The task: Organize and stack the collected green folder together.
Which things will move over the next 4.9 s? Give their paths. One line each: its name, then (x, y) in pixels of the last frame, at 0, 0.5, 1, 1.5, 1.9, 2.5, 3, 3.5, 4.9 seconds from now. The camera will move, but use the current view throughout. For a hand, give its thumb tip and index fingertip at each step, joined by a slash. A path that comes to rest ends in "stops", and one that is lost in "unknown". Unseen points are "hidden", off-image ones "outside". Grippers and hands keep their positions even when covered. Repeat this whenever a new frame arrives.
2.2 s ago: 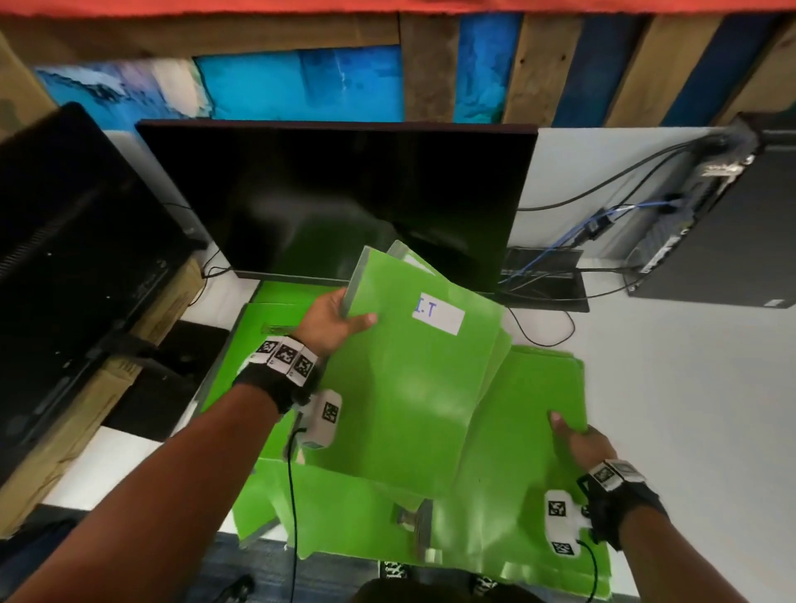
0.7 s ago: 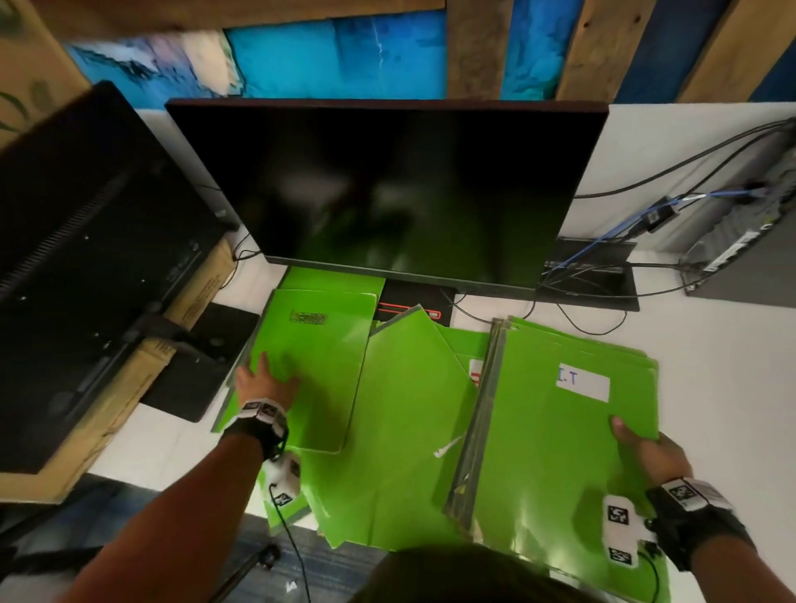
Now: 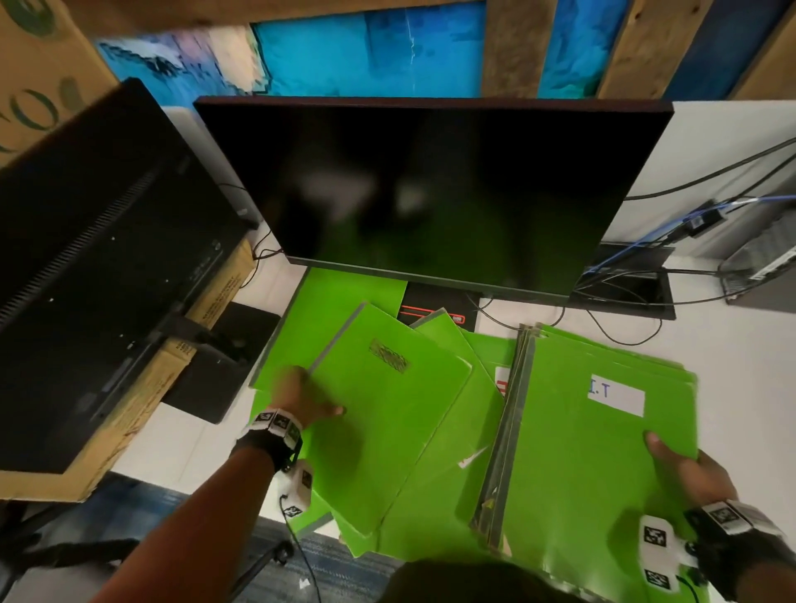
stack of green folders: (591, 463) (590, 469) (636, 479) (636, 485) (640, 486) (635, 482) (636, 484) (639, 482) (607, 468)
green folders labeled I.T: (599, 463) (599, 470) (642, 482) (645, 486) (647, 486) (643, 483) (643, 485) (643, 480) hidden
green folder with scribble: (376, 410) (413, 410) (441, 424) (437, 432) (421, 426) (438, 432) (444, 413) (495, 378) (657, 479)
left hand: (344, 410)/(303, 376) (400, 365)/(380, 329) (418, 378)/(413, 329) (415, 393)/(406, 327) (409, 390)/(408, 325) (436, 393)/(441, 312) (451, 376)/(451, 337) (448, 316)/(459, 260) (550, 422)/(524, 373)
right hand: (649, 436)/(663, 450) (647, 435)/(661, 449) (695, 444)/(708, 460) (702, 456)/(714, 470) (701, 455)/(712, 469) (704, 455)/(712, 469) (701, 455)/(712, 470) (701, 453)/(714, 468) (679, 429)/(678, 437)

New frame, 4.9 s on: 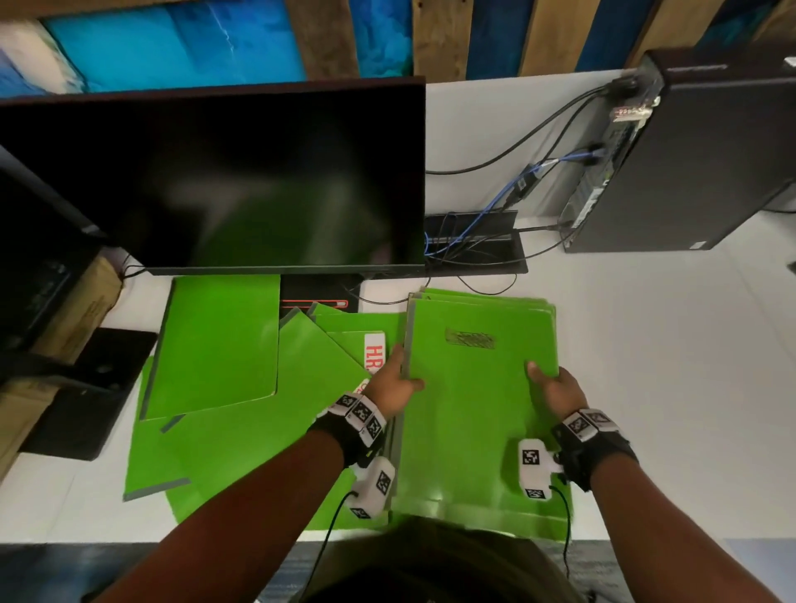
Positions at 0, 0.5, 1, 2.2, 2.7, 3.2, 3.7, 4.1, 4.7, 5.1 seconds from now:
stack of green folders: (478, 410) (483, 413) (487, 414) (484, 415) (488, 422) (494, 422) (480, 417) (479, 413) (492, 413) (537, 423)
plain green folder: (218, 344) (197, 346) (220, 409) (266, 407) (290, 349) (421, 398) (475, 409) (477, 411) (487, 416) (534, 425)
green folder labeled SECURITY: (280, 416) (280, 416) (280, 416) (332, 408) (378, 321) (496, 362) hidden hidden hidden hidden
green folder labeled HR: (361, 348) (361, 348) (361, 348) (361, 348) (361, 348) (361, 348) (361, 348) (319, 427) (321, 437) (317, 447)
left hand: (423, 381)/(400, 341) (243, 400)/(212, 372) (217, 417)/(153, 423) (244, 372)/(234, 353) (280, 330)/(282, 293) (388, 362)/(366, 343) (425, 383)/(397, 344) (288, 399)/(241, 383) (292, 425)/(242, 406) (288, 427)/(237, 403)
right hand: (529, 364)/(534, 371) (529, 367)/(543, 387) (528, 366)/(540, 387) (529, 368)/(543, 386) (528, 368)/(541, 383) (531, 367)/(537, 380) (524, 368)/(534, 382) (526, 368)/(536, 382) (538, 368)/(551, 379) (583, 378)/(595, 401)

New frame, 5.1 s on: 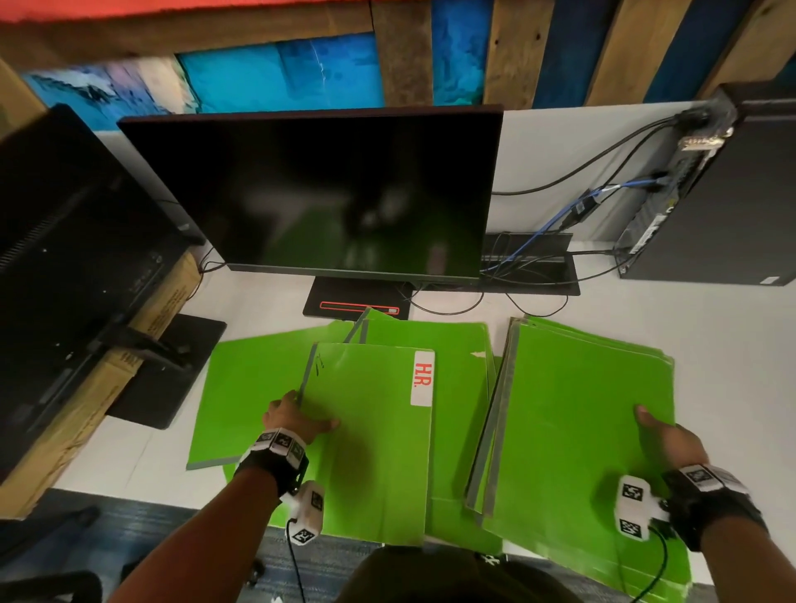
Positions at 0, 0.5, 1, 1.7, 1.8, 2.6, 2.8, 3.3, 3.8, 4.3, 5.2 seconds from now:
stack of green folders: (582, 448) (593, 445) (589, 448) (590, 448) (606, 452) (583, 449) stops
plain green folder: (585, 441) (596, 441) (594, 442) (594, 442) (614, 446) hidden hidden hidden hidden hidden hidden
green folder labeled HR: (363, 441) (416, 435) (434, 414) (501, 340) (554, 364) (623, 433) (623, 435) (602, 438) (595, 436) (596, 436) (599, 443)
plain green folder: (454, 373) (454, 373) (454, 373) (454, 373) (454, 373) (454, 373) (454, 373) (377, 428) (349, 397) (411, 406) (413, 397)
left hand: (336, 420)/(292, 393) (365, 401)/(344, 392) (378, 378)/(356, 362) (398, 305)/(391, 287) (443, 321)/(433, 307) (523, 401)/(500, 354) (509, 390)/(489, 357) (348, 443)/(307, 400) (334, 420)/(302, 431) (373, 405)/(347, 401) (368, 405)/(367, 394)

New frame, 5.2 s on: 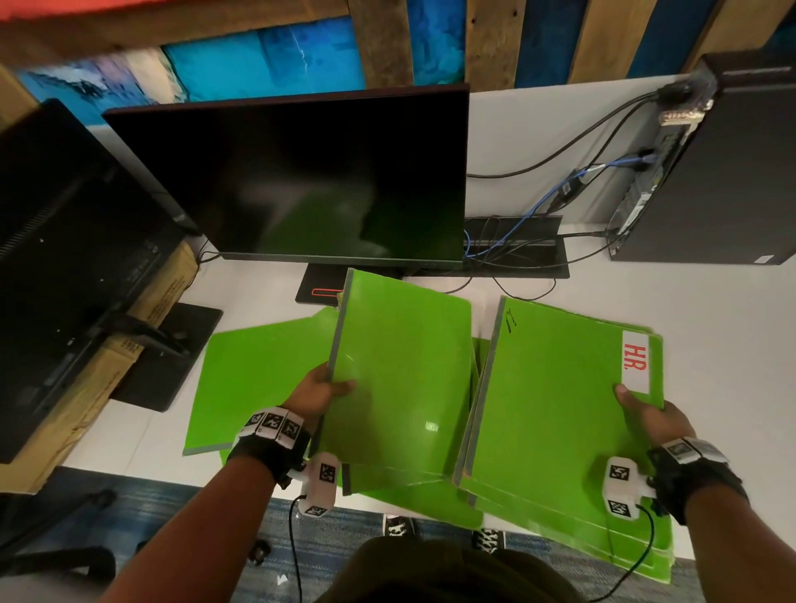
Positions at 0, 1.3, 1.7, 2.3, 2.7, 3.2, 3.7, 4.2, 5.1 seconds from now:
stack of green folders: (566, 429) (564, 437) (553, 430) (557, 422) (562, 420) (557, 414) (539, 402) stops
green folder labeled HR: (566, 416) (621, 407) (639, 370) (647, 365) (653, 367) (650, 359) (623, 346) stops
plain green folder: (400, 379) (524, 407) (561, 413) (572, 409) (578, 407) (568, 401) (535, 385) (527, 385) (524, 387)
left hand: (353, 386)/(353, 376) (457, 383)/(444, 355) (484, 393)/(465, 372) (493, 387)/(467, 360) (503, 389)/(473, 355) (407, 386)/(388, 360) (301, 468)/(271, 434) (296, 475)/(280, 466) (233, 391)/(247, 420)
right hand: (616, 387)/(635, 405) (619, 388)/(630, 405) (634, 380)/(631, 404) (639, 379)/(631, 403) (619, 388)/(629, 400) (614, 393)/(625, 403) (591, 375)/(607, 393) (585, 372)/(603, 397) (582, 372)/(603, 399)

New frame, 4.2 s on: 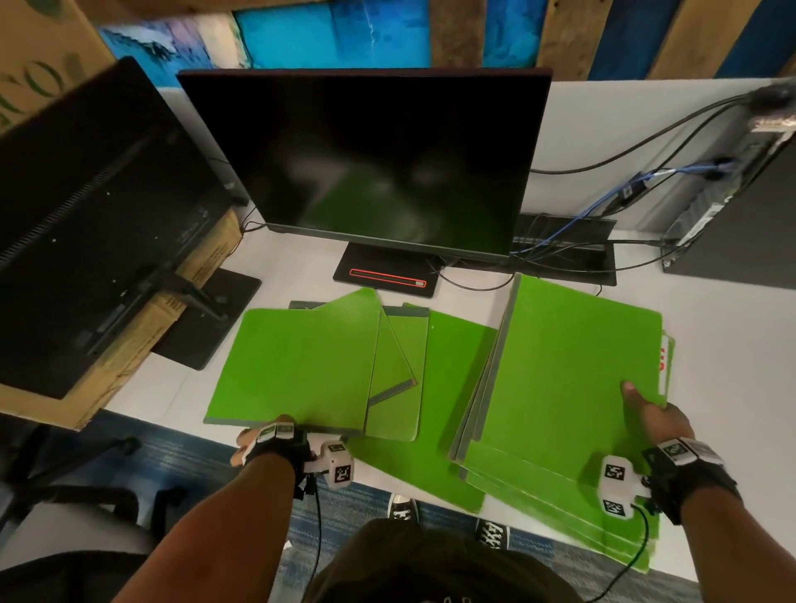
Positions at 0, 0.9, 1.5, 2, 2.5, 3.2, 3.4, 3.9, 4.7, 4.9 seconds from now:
plain green folders with gray spines: (298, 363) (296, 345) (292, 317) (264, 275) (440, 221) (534, 398) (565, 402) (577, 409) stops
light green folder with gray spine: (398, 379) (398, 379) (398, 379) (398, 379) (398, 379) (398, 379) (398, 379) (398, 379) (358, 390) (353, 389)
left hand: (318, 447)/(302, 437) (269, 358)/(278, 388) (277, 332)/(260, 329) (228, 293)/(216, 288) (345, 254)/(341, 217) (471, 348)/(466, 335) (498, 348)/(486, 332) (516, 393)/(497, 345) (377, 366)/(357, 329) (372, 360)/(331, 324)
right hand: (626, 384)/(641, 411) (622, 383)/(640, 414) (624, 384)/(642, 414) (627, 385)/(643, 411) (625, 385)/(635, 408) (638, 388)/(643, 406) (640, 377)/(635, 399) (624, 386)/(633, 402) (631, 388)/(637, 408) (630, 389)/(638, 408)

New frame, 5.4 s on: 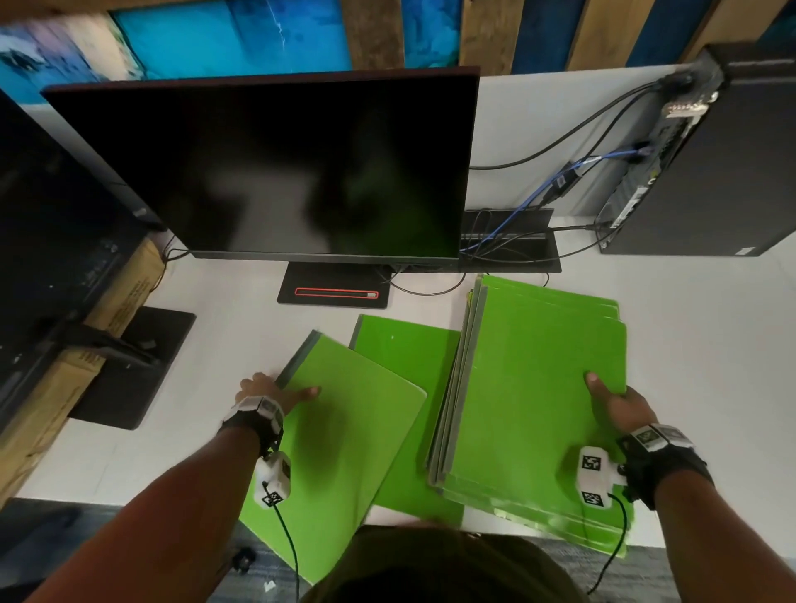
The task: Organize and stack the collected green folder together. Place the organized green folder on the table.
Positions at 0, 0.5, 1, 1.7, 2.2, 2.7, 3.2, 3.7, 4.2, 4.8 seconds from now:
stack of green folders: (532, 404) (545, 414) (544, 416) (537, 411) (539, 419) (542, 412) (562, 356) (468, 340) (462, 348) (459, 359)
plain green folders with gray spines: (539, 404) (551, 414) (551, 416) (543, 411) hidden hidden hidden hidden hidden hidden
light green folder with gray spine: (330, 448) (353, 434) (365, 431) (357, 318) (629, 369) (646, 392) outside hidden hidden hidden
left hand: (321, 388)/(268, 388) (333, 360)/(315, 381) (344, 393)/(338, 386) (298, 304)/(300, 286) (491, 316)/(474, 302) (512, 346)/(472, 322) (512, 338)/(484, 303) (399, 364)/(382, 300) (367, 274)/(377, 266) (315, 318)/(349, 274)
right hand: (588, 373)/(597, 390) (591, 377)/(596, 390) (598, 387)/(604, 391) (594, 381)/(603, 390) (598, 382)/(595, 391) (591, 388)/(589, 385) (625, 367)/(646, 330) (519, 388)/(535, 330) (603, 306)/(562, 299) (554, 371)/(555, 328)

